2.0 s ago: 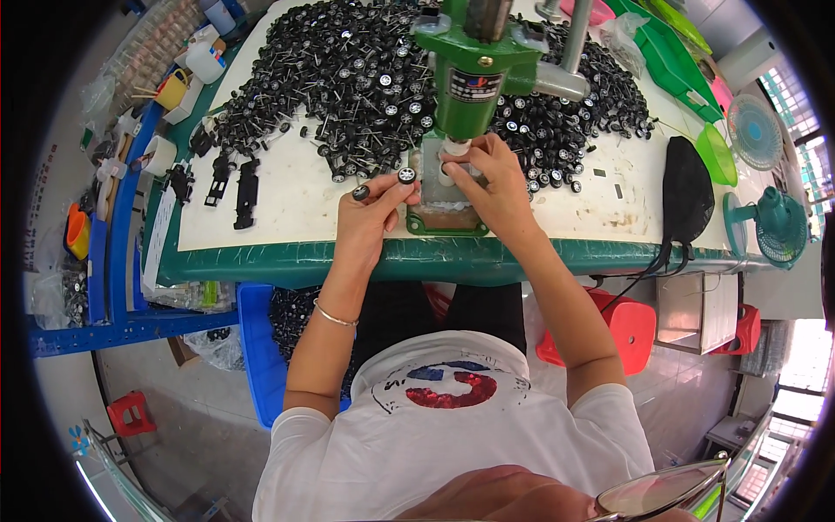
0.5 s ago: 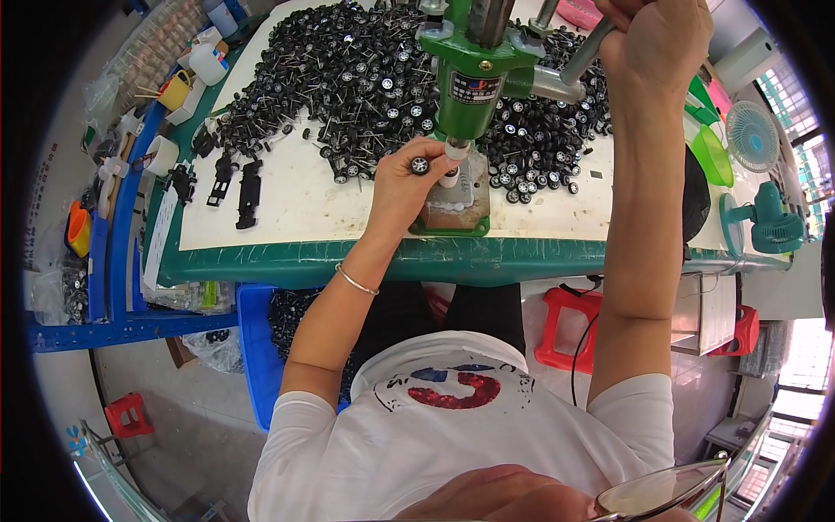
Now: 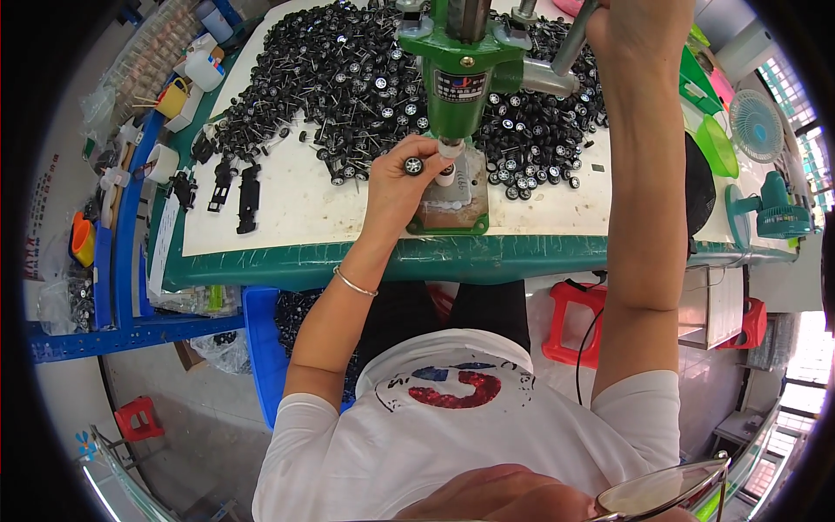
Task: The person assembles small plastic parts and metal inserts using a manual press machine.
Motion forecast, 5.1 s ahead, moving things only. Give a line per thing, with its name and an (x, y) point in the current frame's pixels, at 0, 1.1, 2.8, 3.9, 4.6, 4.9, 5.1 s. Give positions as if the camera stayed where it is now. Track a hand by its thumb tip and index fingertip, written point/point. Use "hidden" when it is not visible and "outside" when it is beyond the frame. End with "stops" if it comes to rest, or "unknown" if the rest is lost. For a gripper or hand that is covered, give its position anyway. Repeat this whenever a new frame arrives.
metal press lever with red knob: (571, 42) (577, 35) (573, 27) (570, 21) (585, 46) (596, 62) (576, 30)
bunch of black wheel-and-axle assemblies: (412, 166) (349, 165) (353, 196) (410, 156) (408, 164) (414, 161) (413, 159)
metal axle with black wheel: (446, 157) (376, 185) hidden hidden hidden hidden hidden
metal axle with black wheel: hidden hidden (385, 173) (448, 155) stops
left hand: (449, 161)/(448, 152) (369, 157)/(367, 149) (389, 179)/(391, 176) (448, 158)/(448, 149) (452, 163)/(450, 154) (454, 161)/(448, 138) (449, 158)/(446, 137)

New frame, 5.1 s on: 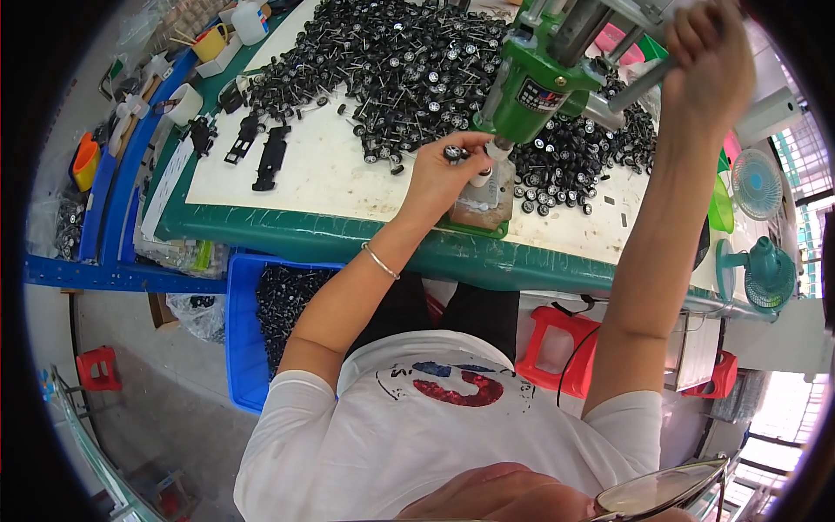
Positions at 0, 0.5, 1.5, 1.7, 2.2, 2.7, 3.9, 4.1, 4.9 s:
metal press lever with red knob: (645, 82) (625, 73) (625, 73) (625, 73) (625, 73) (625, 73) (668, 113) (651, 107) (630, 75)
bunch of black wheel-and-axle assemblies: (454, 154) (361, 172) (395, 165) (395, 164) (429, 159) (466, 149) (463, 157) (472, 157) (271, 278)
metal axle with black wheel: hidden hidden (432, 159) (437, 162) (467, 157) (492, 158) hidden hidden hidden
small black wheel: hidden hidden (524, 189) (493, 168) (483, 169) (484, 173) hidden hidden hidden
left hand: (489, 161)/(489, 141) (390, 166)/(391, 162) (427, 159)/(436, 152) (437, 173)/(442, 159) (468, 168)/(466, 163) (495, 162)/(492, 155) (492, 167)/(490, 154) (498, 166)/(495, 144) (264, 263)/(259, 245)
right hand: (717, 1)/(710, 21) (657, 78)/(643, 68) (528, 197)/(532, 184) (494, 181)/(496, 163) (484, 185)/(488, 160) (650, 77)/(625, 61) (760, 124)/(723, 117) (746, 93)/(722, 94) (644, 116)/(635, 107)

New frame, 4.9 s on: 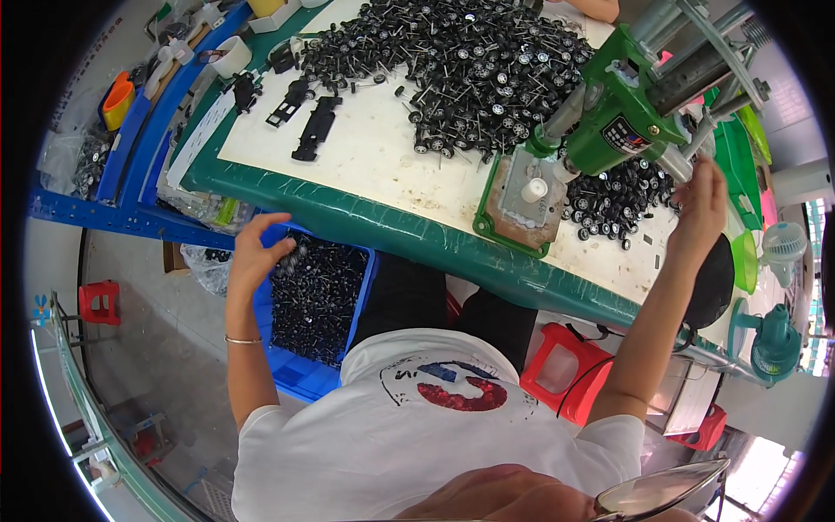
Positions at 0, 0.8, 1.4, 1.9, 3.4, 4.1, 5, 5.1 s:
metal press lever with red knob: (699, 134) (699, 134) (699, 134) (699, 134) (785, 228) (706, 129) (699, 122) (699, 122)
metal axle with black wheel: hidden (434, 147) (437, 149) (531, 174) (539, 172) (494, 137) (387, 136) (387, 138)
small black wheel: hidden (585, 238) (539, 184) (538, 188) (532, 187) hidden hidden hidden
left hand: (290, 235)/(288, 215) (438, 152)/(427, 144) (436, 159)/(440, 144) (522, 184)/(522, 175) (542, 180)/(545, 172) (504, 144)/(505, 126) (416, 145)/(409, 140) (419, 145)/(413, 141)
right hand: (703, 168)/(695, 156) (579, 243)/(586, 236) (536, 195)/(541, 178) (542, 203)/(555, 174) unknown

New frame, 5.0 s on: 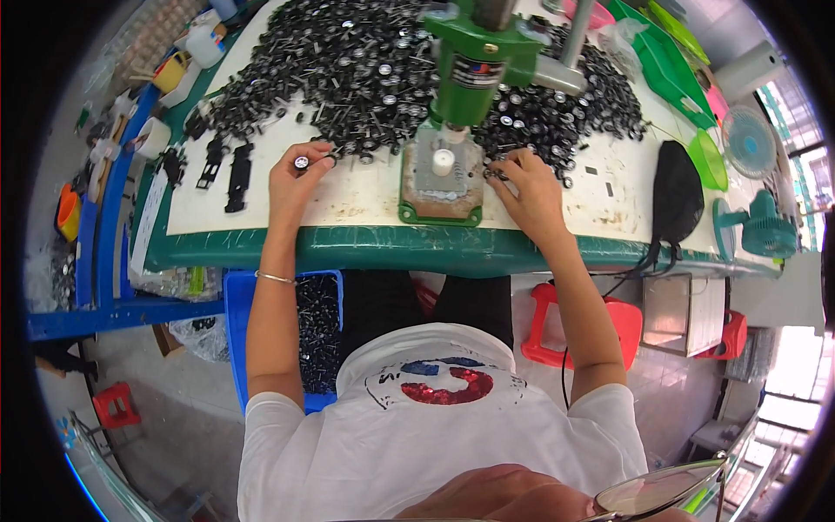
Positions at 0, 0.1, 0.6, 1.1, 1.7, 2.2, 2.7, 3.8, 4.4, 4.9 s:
metal press lever with red knob: (575, 33) (575, 33) (575, 33) (575, 33) (591, 29) (599, 49) (608, 57) (588, 33) stops
metal axle with black wheel: (301, 163) (301, 165) (327, 174) (411, 157) (425, 143) (421, 149) (437, 153) (323, 133) (372, 157) (418, 152)
metal axle with black wheel: hidden (334, 153) (362, 156) (451, 146) (457, 144) (453, 147) hidden hidden (377, 142) (430, 139)
small black wheel: (492, 171) (495, 173) (445, 157) (451, 162) (451, 162) (451, 162) hidden hidden hidden hidden
metal axle with black wheel: hidden hidden hidden hidden hidden hidden hidden (349, 138) (407, 143) (453, 141)
small black wheel: hidden hidden hidden hidden hidden hidden hidden (503, 169) (448, 158) (448, 163)
left hand: (330, 161)/(323, 159) (331, 161)/(326, 158) (366, 167)/(366, 159) (446, 156)/(447, 147) (459, 146)/(458, 139) (457, 150)/(455, 143) (466, 156)/(465, 136) (343, 136)/(348, 130) (408, 155)/(406, 150) (453, 156)/(450, 147)
right hand: (498, 181)/(500, 168) (500, 184)/(504, 172) (460, 168)/(460, 152) (467, 165)/(472, 131) unknown

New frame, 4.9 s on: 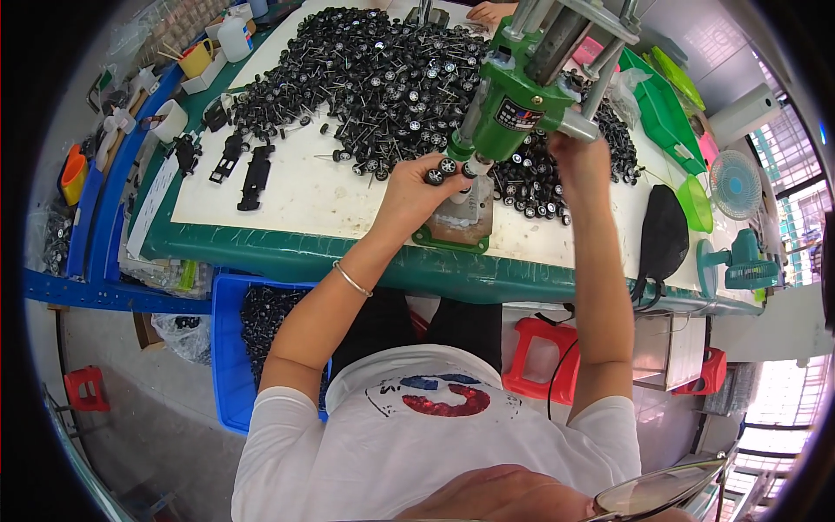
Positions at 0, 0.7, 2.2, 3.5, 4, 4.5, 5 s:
metal press lever with red knob: (600, 81) (596, 82) (626, 112) (600, 87) stops
metal axle with black wheel: (434, 176) (437, 171) (439, 180) (338, 186) (358, 178) (362, 202) (341, 196)
metal axle with black wheel: (447, 166) (450, 163) (455, 174) (350, 179) (366, 172) (370, 196) (348, 188)
small black wheel: hidden hidden hidden (548, 213) (524, 216) stops
left hand: (467, 183)/(464, 175) (473, 177)/(469, 171) (470, 185)/(469, 172) (367, 185)/(364, 179) (377, 176)/(372, 163) (374, 201)/(370, 187) (367, 194)/(355, 192)
right hand: (574, 108)/(555, 99) outside (706, 54)/(692, 86) (536, 214)/(543, 203) (522, 220)/(523, 210) stops

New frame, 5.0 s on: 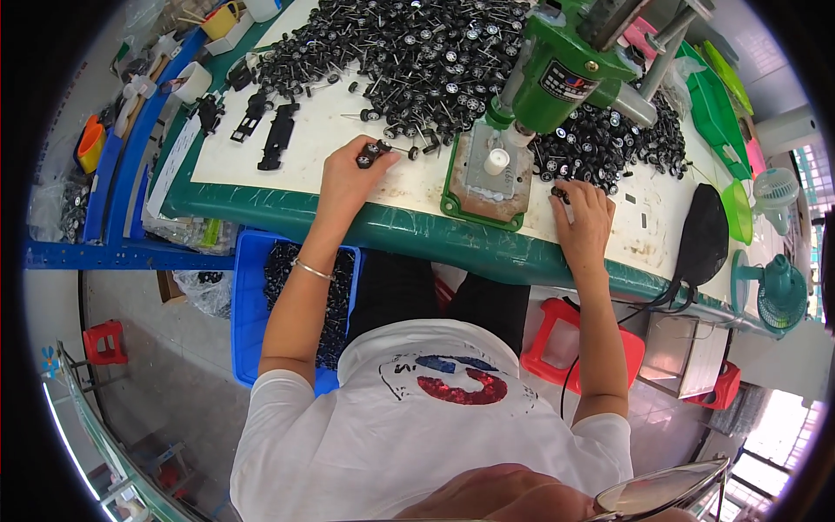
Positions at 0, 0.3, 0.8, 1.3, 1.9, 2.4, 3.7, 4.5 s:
metal press lever with red knob: (660, 63) (660, 63) (660, 63) (660, 63) (660, 63) (660, 65) (733, 121) (660, 69)
metal axle with black wheel: (367, 158) (384, 159) (391, 165) (443, 153) (471, 141) (466, 137) (472, 142) (326, 209)
metal axle with black wheel: (374, 150) (392, 153) (398, 158) (454, 147) (483, 135) (477, 134) (483, 138) hidden
metal axle with black wheel: hidden hidden (407, 148) (467, 140) (495, 129) (489, 128) (494, 133) hidden
metal axle with black wheel: (412, 153) (408, 153) (427, 152) (488, 145) (508, 144) (503, 144) hidden hidden
small black wheel: (558, 193) (556, 193) (500, 156) (502, 161) (498, 160) (498, 160) hidden hidden
left hand: (394, 158)/(383, 155) (397, 159)/(393, 150) (427, 163)/(426, 159) (484, 159)/(484, 151) (511, 151)/(508, 133) (509, 150)/(504, 133) (512, 151)/(508, 136) (352, 217)/(361, 207)
right hand: (558, 199)/(563, 189) (556, 198)/(559, 188) (500, 168)/(502, 150) (499, 174)/(505, 149) (692, 31)/(674, 20) unknown

